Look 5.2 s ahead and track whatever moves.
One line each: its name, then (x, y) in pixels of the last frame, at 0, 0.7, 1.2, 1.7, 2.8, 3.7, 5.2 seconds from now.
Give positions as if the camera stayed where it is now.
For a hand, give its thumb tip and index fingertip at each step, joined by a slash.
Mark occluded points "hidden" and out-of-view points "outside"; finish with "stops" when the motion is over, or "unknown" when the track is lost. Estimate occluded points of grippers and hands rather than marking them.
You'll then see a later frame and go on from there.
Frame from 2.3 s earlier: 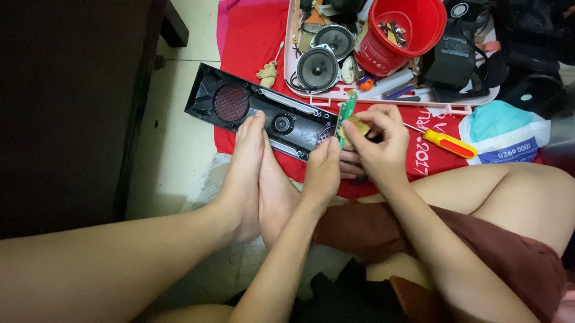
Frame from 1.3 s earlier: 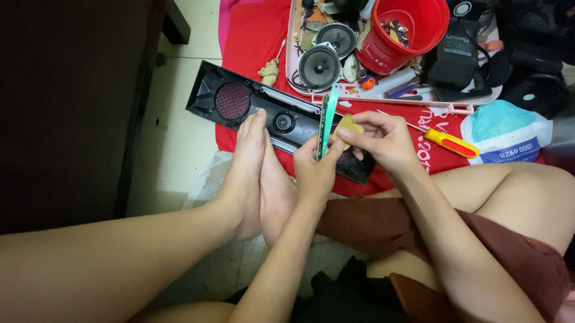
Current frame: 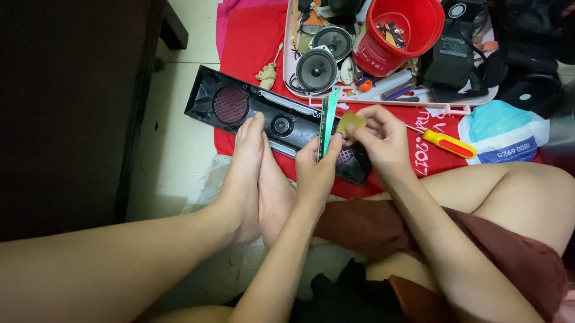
pair of narrow green and tan circuit board strips: (328, 124) (321, 123) (330, 122) (325, 124) (331, 129) (336, 132) (331, 131)
small yellow sandpaper piece: (351, 124) (348, 128) (346, 132) (345, 136) (348, 138) (360, 123) (342, 136)
left hand: (340, 131)/(342, 139) (328, 137)/(332, 141) (319, 132)/(335, 144) (317, 135)/(327, 139) (326, 140)/(333, 143) (331, 143)/(338, 144) (323, 145)/(329, 146)
right hand: (348, 126)/(351, 117) (352, 129)/(347, 120) (352, 136)/(344, 127) (348, 139)/(342, 131) (348, 138)/(343, 131) (363, 128)/(356, 122) (340, 137)/(338, 131)

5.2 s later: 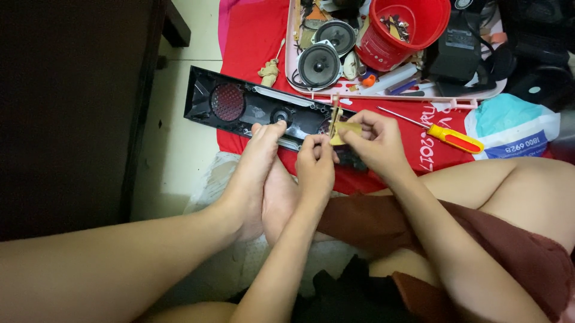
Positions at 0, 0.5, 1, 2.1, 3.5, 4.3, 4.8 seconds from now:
pair of narrow green and tan circuit board strips: (333, 127) (340, 128) (346, 141) (346, 140) (336, 129) (332, 124) (339, 127)
small yellow sandpaper piece: (345, 133) (351, 128) (365, 115) (358, 115) (340, 130) (323, 155) (327, 149)
left hand: (326, 142)/(332, 143) (335, 142)/(337, 141) (345, 148)/(346, 146) (344, 148)/(345, 147) (326, 139)/(331, 138) (312, 128)/(330, 126) (324, 124)/(337, 129)
right hand: (342, 134)/(341, 127) (342, 124)/(349, 122) (360, 108)/(367, 106) (350, 114)/(359, 109) (337, 134)/(342, 121) (324, 156)/(325, 146) (326, 147)/(328, 138)

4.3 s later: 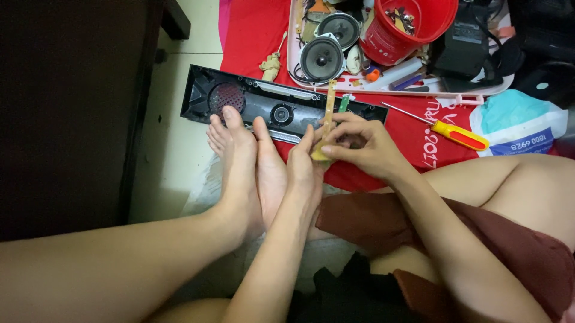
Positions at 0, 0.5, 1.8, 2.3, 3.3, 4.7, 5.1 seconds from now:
pair of narrow green and tan circuit board strips: (332, 119) (339, 122) (332, 128) (336, 128) (341, 142) (350, 144) (346, 148)
small yellow sandpaper piece: (323, 152) (327, 145) (336, 121) (349, 114) (335, 133) (351, 111) (344, 116)
left hand: (312, 123)/(330, 121) (324, 119)/(336, 125) (336, 141)/(338, 137) (337, 141)/(340, 137) (344, 149)/(347, 146) (351, 155)/(353, 152) (354, 155)/(351, 142)
right hand: (324, 153)/(324, 142) (326, 143)/(328, 134) (342, 117)/(349, 117) (353, 113)/(360, 105) (337, 131)/(343, 123) (355, 107)/(361, 101) (347, 113)/(353, 107)

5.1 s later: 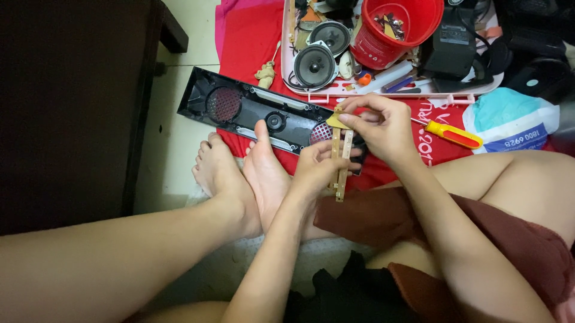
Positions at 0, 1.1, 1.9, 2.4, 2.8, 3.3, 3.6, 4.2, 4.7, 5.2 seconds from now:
pair of narrow green and tan circuit board strips: (341, 151) (341, 160) (332, 158) (337, 161) (336, 161) (332, 160) (304, 146) (294, 140) stops
small yellow sandpaper piece: (338, 120) (337, 119) (328, 135) (335, 125) (338, 119) (333, 126) (327, 146) (320, 176) stops
left hand: (349, 158)/(346, 145) (344, 157)/(345, 152) (337, 154)/(336, 149) (342, 157)/(341, 152) (341, 157)/(340, 153) (337, 154)/(336, 150) (305, 140)/(303, 136) (299, 134)/(293, 130) (296, 132)/(292, 127) (293, 131)/(289, 128)
right hand: (340, 117)/(345, 111) (342, 115)/(345, 109) (330, 133)/(334, 125) (338, 124)/(341, 115) (345, 116)/(349, 108) (338, 126)/(341, 117) (330, 144)/(332, 135) (324, 174)/(319, 162) stops

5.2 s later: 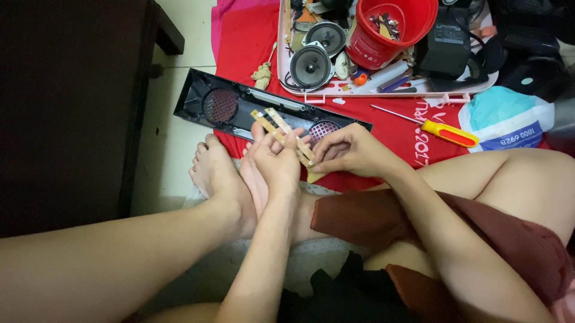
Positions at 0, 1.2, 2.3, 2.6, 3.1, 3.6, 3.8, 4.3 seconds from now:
pair of narrow green and tan circuit board strips: (287, 140) (287, 139) (287, 137) (295, 142) (303, 144) (314, 150) (318, 152) (322, 147)
small yellow sandpaper piece: (315, 175) (313, 178) (317, 171) (322, 150) (318, 160) (319, 157) (321, 163) (322, 151)
left hand: (289, 132)/(285, 129) (291, 131)/(286, 126) (289, 129)/(284, 126) (298, 135)/(293, 129) (306, 136)/(302, 130) (305, 138)/(310, 137) (315, 131)/(320, 141) (345, 163)/(329, 131)
right hand: (320, 172)/(315, 161) (317, 174)/(314, 163) (317, 168)/(317, 157) (323, 148)/(328, 137) (320, 160)/(321, 147) (318, 155)/(319, 143) (318, 160)/(319, 150) (322, 149)/(325, 140)

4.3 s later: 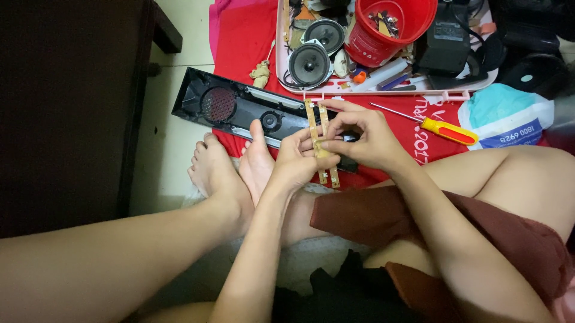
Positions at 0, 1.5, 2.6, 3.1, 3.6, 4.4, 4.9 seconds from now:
pair of narrow green and tan circuit board strips: (322, 144) (330, 150) (330, 159) (333, 163) (338, 165) (294, 143) (292, 141)
small yellow sandpaper piece: (322, 149) (326, 132) (319, 156) (321, 145) (337, 122) (326, 159) (370, 108)
left hand: (344, 161)/(328, 129) (343, 172)/(333, 134) (345, 180)/(342, 146) (341, 156)/(330, 140) (348, 163)/(349, 156) (289, 133)/(289, 132) (283, 123)/(288, 126)
right hand: (321, 146)/(324, 137) (330, 130)/(337, 122) (317, 154)/(321, 143) (321, 145)/(324, 136) (342, 119)/(348, 111) (326, 157)/(330, 146) (373, 104)/(384, 101)

